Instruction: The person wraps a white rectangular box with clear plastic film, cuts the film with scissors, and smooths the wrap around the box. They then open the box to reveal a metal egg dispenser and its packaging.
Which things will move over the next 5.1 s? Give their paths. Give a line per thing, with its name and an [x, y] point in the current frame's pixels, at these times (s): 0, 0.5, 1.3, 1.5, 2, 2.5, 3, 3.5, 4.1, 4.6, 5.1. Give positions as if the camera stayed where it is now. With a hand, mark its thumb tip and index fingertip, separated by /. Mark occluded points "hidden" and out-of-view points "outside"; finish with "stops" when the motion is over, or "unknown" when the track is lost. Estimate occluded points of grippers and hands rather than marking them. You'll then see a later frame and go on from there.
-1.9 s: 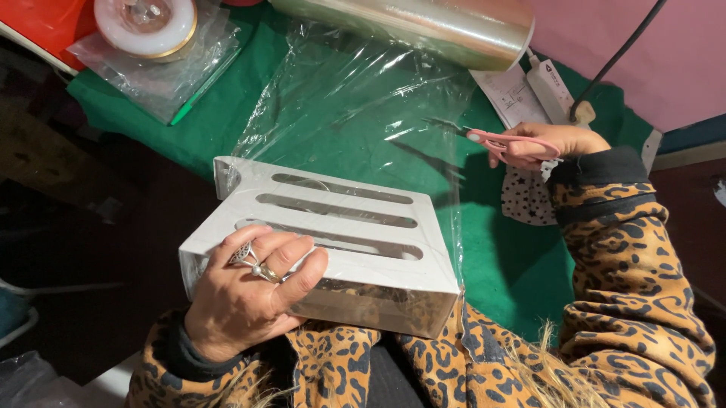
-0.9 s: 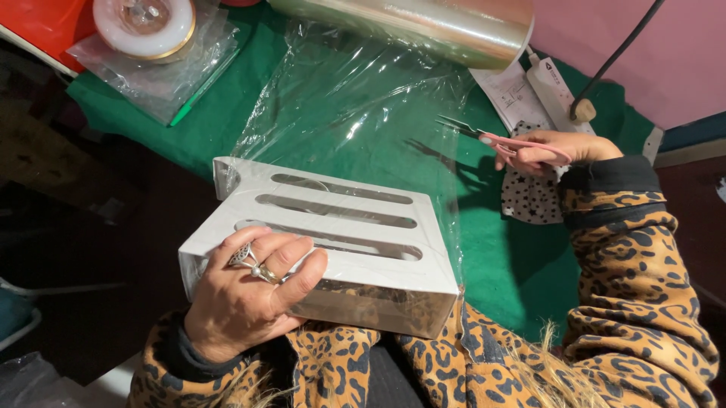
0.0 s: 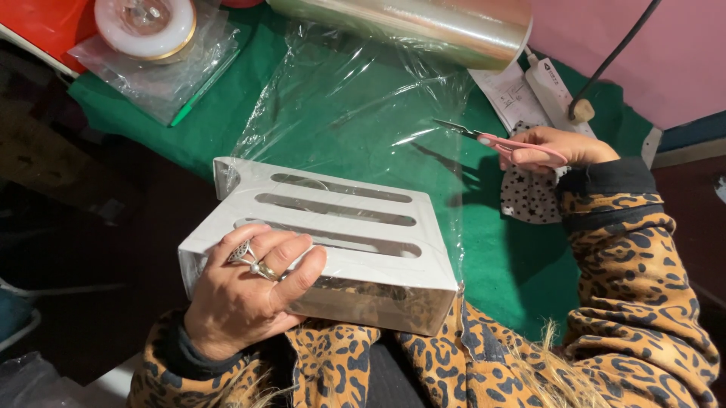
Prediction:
pink-handled scissors: [501, 142] [507, 144] [491, 137] [491, 135] [487, 134] [493, 138] [510, 174] [535, 171] [516, 153] [496, 149] [482, 144]
right hand: [515, 156]/[507, 171] [522, 159]/[509, 170] [505, 145]/[471, 146] [508, 143]/[494, 163] [500, 146]/[488, 162] [501, 157]/[489, 164] [506, 201]/[512, 187] [545, 194]/[519, 195] [529, 170]/[516, 181] [503, 163]/[490, 175] [494, 153]/[489, 171]

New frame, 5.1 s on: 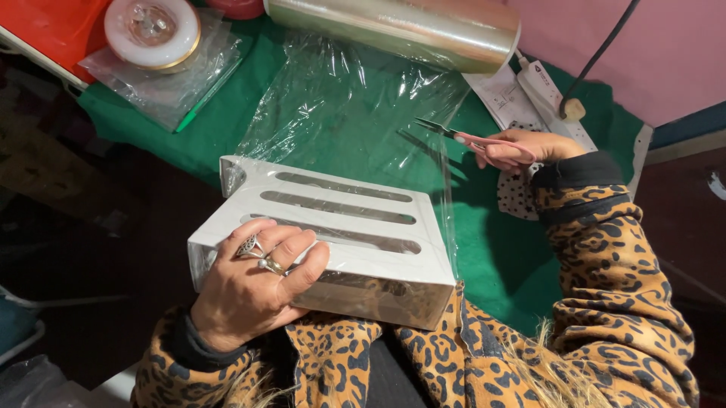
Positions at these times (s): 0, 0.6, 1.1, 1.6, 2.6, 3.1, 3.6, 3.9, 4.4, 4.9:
white slotted rectangular box: [330, 240] [330, 240] [330, 240] [331, 240] [332, 239] [330, 239] [330, 240] [330, 232] [341, 216] [357, 186]
pink-handled scissors: [475, 141] [480, 146] [487, 154] [503, 163] [513, 160] [519, 151] [526, 203] stops
left hand: [316, 301]/[324, 247] [315, 299]/[326, 247] [321, 299]/[325, 247] [320, 299]/[325, 247] [317, 292]/[327, 245] [320, 293]/[323, 246] [317, 297]/[327, 246] [312, 280]/[326, 248] [325, 265]/[340, 254] [289, 208]/[196, 146]
right hand: [487, 149]/[483, 168] [485, 162]/[488, 174] [492, 168]/[496, 184] [505, 177]/[502, 186] [513, 188]/[506, 176] [512, 181]/[540, 166] [487, 214]/[461, 220] [459, 213]/[412, 225] [439, 204]/[411, 202] [441, 209]/[448, 149]

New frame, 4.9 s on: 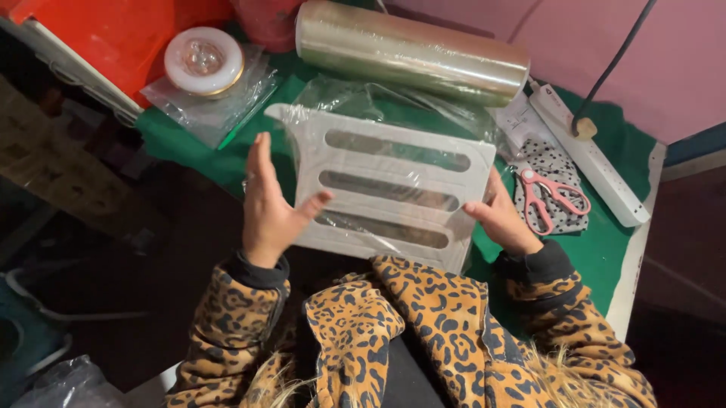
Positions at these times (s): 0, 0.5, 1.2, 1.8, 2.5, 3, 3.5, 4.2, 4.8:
white slotted rectangular box: [388, 187] [384, 193] [386, 161] [394, 163] [396, 152] [402, 148] [403, 146] [394, 146] [396, 154]
clear plastic film sheet: [397, 107] [397, 107] [397, 107] [397, 107] [385, 95] [388, 94] [381, 98] [391, 94] [411, 102]
left hand: [331, 191]/[260, 134] [322, 179]/[316, 155] [323, 177]/[312, 137] [226, 144]/[268, 122] [297, 42]/[302, 74] [285, 37]/[284, 71] [270, 73]/[261, 83] [248, 103]/[236, 110] [423, 177]/[415, 124]
right hand: [466, 205]/[472, 155] [464, 215]/[467, 166] [469, 213]/[477, 147] [485, 219]/[508, 146] [470, 211]/[501, 138] [478, 211]/[518, 137] [479, 212]/[516, 138] [475, 215]/[509, 142] [475, 222]/[508, 149]

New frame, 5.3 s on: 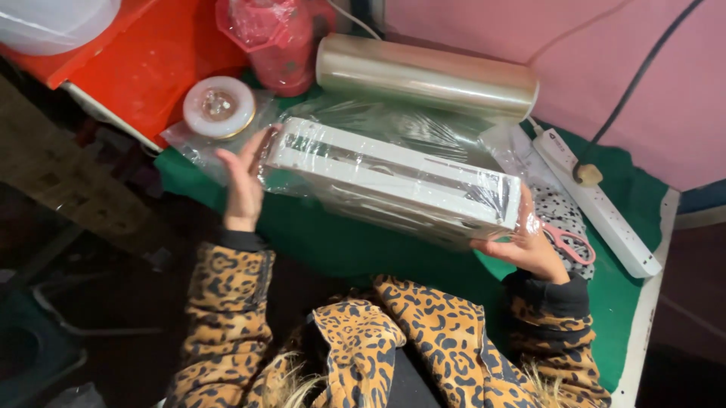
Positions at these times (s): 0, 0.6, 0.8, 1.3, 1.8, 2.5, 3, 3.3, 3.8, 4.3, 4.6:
white slotted rectangular box: [397, 181] [390, 211] [393, 222] [388, 204] [382, 214] [377, 198] [371, 199] stops
clear plastic film sheet: [408, 134] [408, 134] [408, 134] [408, 134] [408, 134] [404, 143] [408, 146] [405, 146] [404, 145] [401, 147] [400, 149]
left hand: [217, 152]/[272, 127] [253, 204]/[306, 160] [309, 226]/[314, 188] [327, 229]/[313, 161] [303, 255]/[205, 129] [419, 235]/[398, 168] [412, 235]/[395, 168] [408, 235]/[392, 167] stops
right hand: [484, 248]/[506, 178] [482, 261]/[498, 185] [481, 273]/[494, 203] [478, 257]/[501, 191] [480, 267]/[496, 202] [545, 180]/[490, 187] [528, 196]/[523, 205] [544, 208]/[538, 211] [517, 206]/[510, 175] [493, 200]/[491, 187] [495, 199]/[495, 188]

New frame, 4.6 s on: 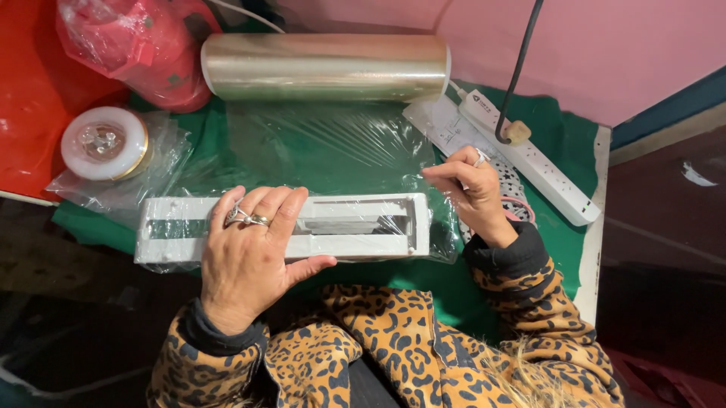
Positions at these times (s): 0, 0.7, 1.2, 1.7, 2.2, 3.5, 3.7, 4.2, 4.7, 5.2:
pink-handled scissors: [516, 209] [516, 209] [476, 207] [482, 206] [482, 202] [485, 176] [467, 172] [448, 171] [437, 167] [418, 167]
left hand: [334, 256]/[301, 189] [335, 258]/[300, 190] [337, 260]/[303, 192] [340, 264]/[305, 193] [348, 264]/[304, 193] [345, 258]/[301, 187] [345, 259]/[301, 188] [344, 258]/[300, 190] [344, 260]/[299, 192] [345, 267]/[300, 191]
right hand: [430, 183]/[427, 173] [433, 191]/[428, 165] [476, 207]/[473, 193] [505, 229]/[496, 204] [495, 233]/[504, 196] [494, 190]/[519, 158] [484, 186]/[503, 152] [468, 185]/[478, 150] [459, 185]/[467, 146] [446, 178]/[447, 142]

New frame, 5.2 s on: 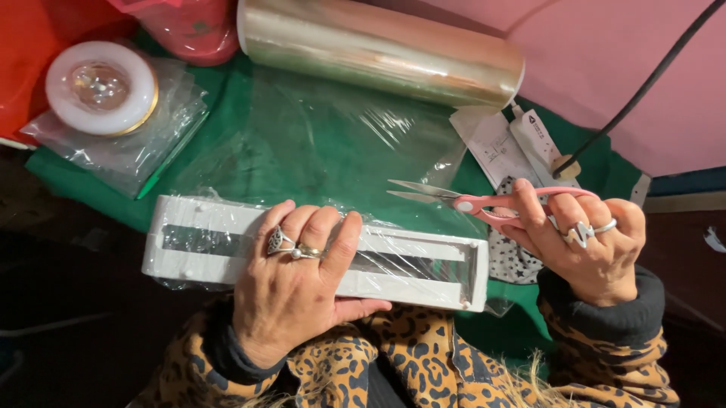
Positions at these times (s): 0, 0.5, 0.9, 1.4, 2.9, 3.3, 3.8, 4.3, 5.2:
white slotted rectangular box: [318, 255] [319, 256] [321, 255] [323, 255] [327, 255] [328, 253] [334, 250] [340, 252] [335, 270]
pink-handled scissors: [487, 207] [466, 195] [445, 187] [416, 175] [321, 156] [293, 147] [248, 131] [234, 108] [517, 229]
left hand: [387, 306]/[354, 214] [391, 305]/[355, 216] [392, 304]/[352, 214] [393, 299]/[351, 210] [390, 303]/[347, 214] [389, 301]/[346, 215] [396, 298]/[352, 215] [402, 302]/[359, 213] [397, 325]/[365, 230]
right hand: [503, 218]/[520, 183] [482, 204]/[495, 166] [469, 196]/[471, 158] [438, 185]/[433, 144] [347, 159]/[326, 100] [320, 149]/[298, 85] [275, 135]/[243, 69] [274, 113]/[252, 55] [520, 252]/[536, 247]

